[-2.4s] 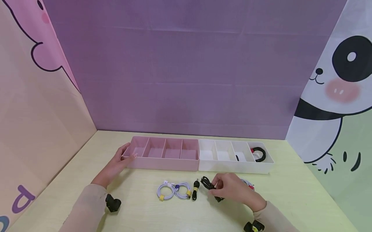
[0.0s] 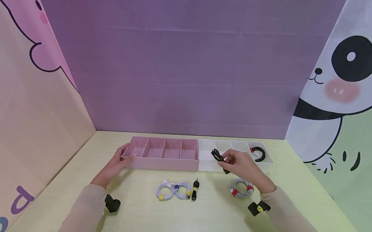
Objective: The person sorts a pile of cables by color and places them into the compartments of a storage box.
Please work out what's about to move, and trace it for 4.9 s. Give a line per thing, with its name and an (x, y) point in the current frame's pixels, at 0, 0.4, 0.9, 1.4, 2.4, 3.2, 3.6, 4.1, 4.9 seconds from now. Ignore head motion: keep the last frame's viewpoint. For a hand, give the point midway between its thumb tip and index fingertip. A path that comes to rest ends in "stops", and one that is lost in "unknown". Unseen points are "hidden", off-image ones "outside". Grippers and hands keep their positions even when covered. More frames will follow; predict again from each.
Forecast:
black bundled cable: (220, 160) (222, 157) (223, 153) (224, 151) (226, 148) (226, 148) (226, 149) (220, 157) (220, 157)
right hand: (215, 161) (216, 158) (217, 155) (218, 152) (220, 148) (219, 147) (220, 148) (219, 149) (216, 156)

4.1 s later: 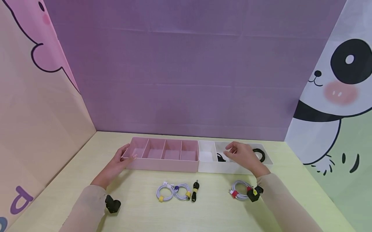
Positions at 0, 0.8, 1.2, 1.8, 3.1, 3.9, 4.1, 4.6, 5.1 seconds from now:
right hand: (219, 151) (216, 157) (209, 165) (204, 170) (191, 182) (190, 189) (191, 191) (193, 193) (194, 193)

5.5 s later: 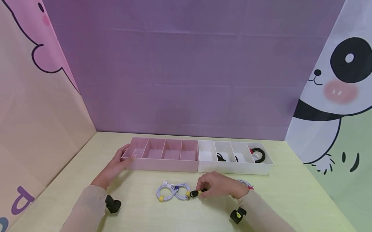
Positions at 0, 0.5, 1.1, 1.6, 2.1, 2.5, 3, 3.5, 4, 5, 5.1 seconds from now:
black cable with yellow tie: (199, 192) (200, 191) (200, 185) (200, 181) (201, 172) (203, 167) (204, 160) (206, 156) (207, 151) stops
right hand: (194, 192) (195, 192) (195, 185) (195, 183) (195, 174) (197, 168) (198, 162) (200, 157) (201, 152) (202, 149) (202, 149)

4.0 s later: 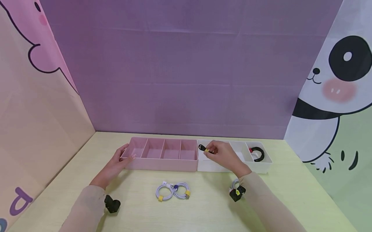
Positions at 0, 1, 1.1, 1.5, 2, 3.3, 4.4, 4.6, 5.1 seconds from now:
black cable with yellow tie: (206, 150) (207, 148) (207, 147) (207, 148) (207, 147) (204, 158) stops
right hand: (200, 151) (201, 149) (201, 148) (201, 149) (201, 148) (204, 152) (213, 161) (215, 164) (222, 170)

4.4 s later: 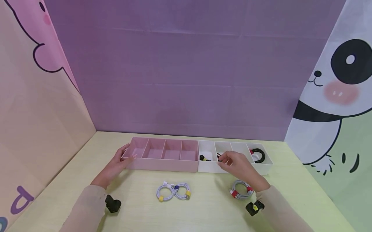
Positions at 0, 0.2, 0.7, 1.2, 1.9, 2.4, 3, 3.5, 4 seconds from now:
white coiled cable with red ties: (241, 190) (241, 190) (241, 190) (241, 190) (242, 191) (241, 191) (239, 193) (236, 191) (232, 190)
right hand: (213, 162) (216, 165) (223, 171) (231, 176) (234, 182) (234, 183) (234, 185) (234, 185) (232, 183)

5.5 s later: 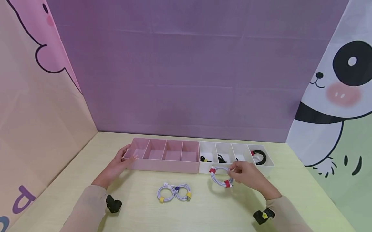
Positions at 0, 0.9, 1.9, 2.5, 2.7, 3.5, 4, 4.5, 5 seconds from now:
white coiled cable with red ties: (221, 177) (214, 167) (204, 160) (200, 157) (199, 156) (193, 152) (192, 151) (190, 156) (190, 156)
right hand: (222, 171) (215, 162) (206, 156) (202, 153) (200, 152) (195, 149) (194, 148) (193, 149) (192, 151)

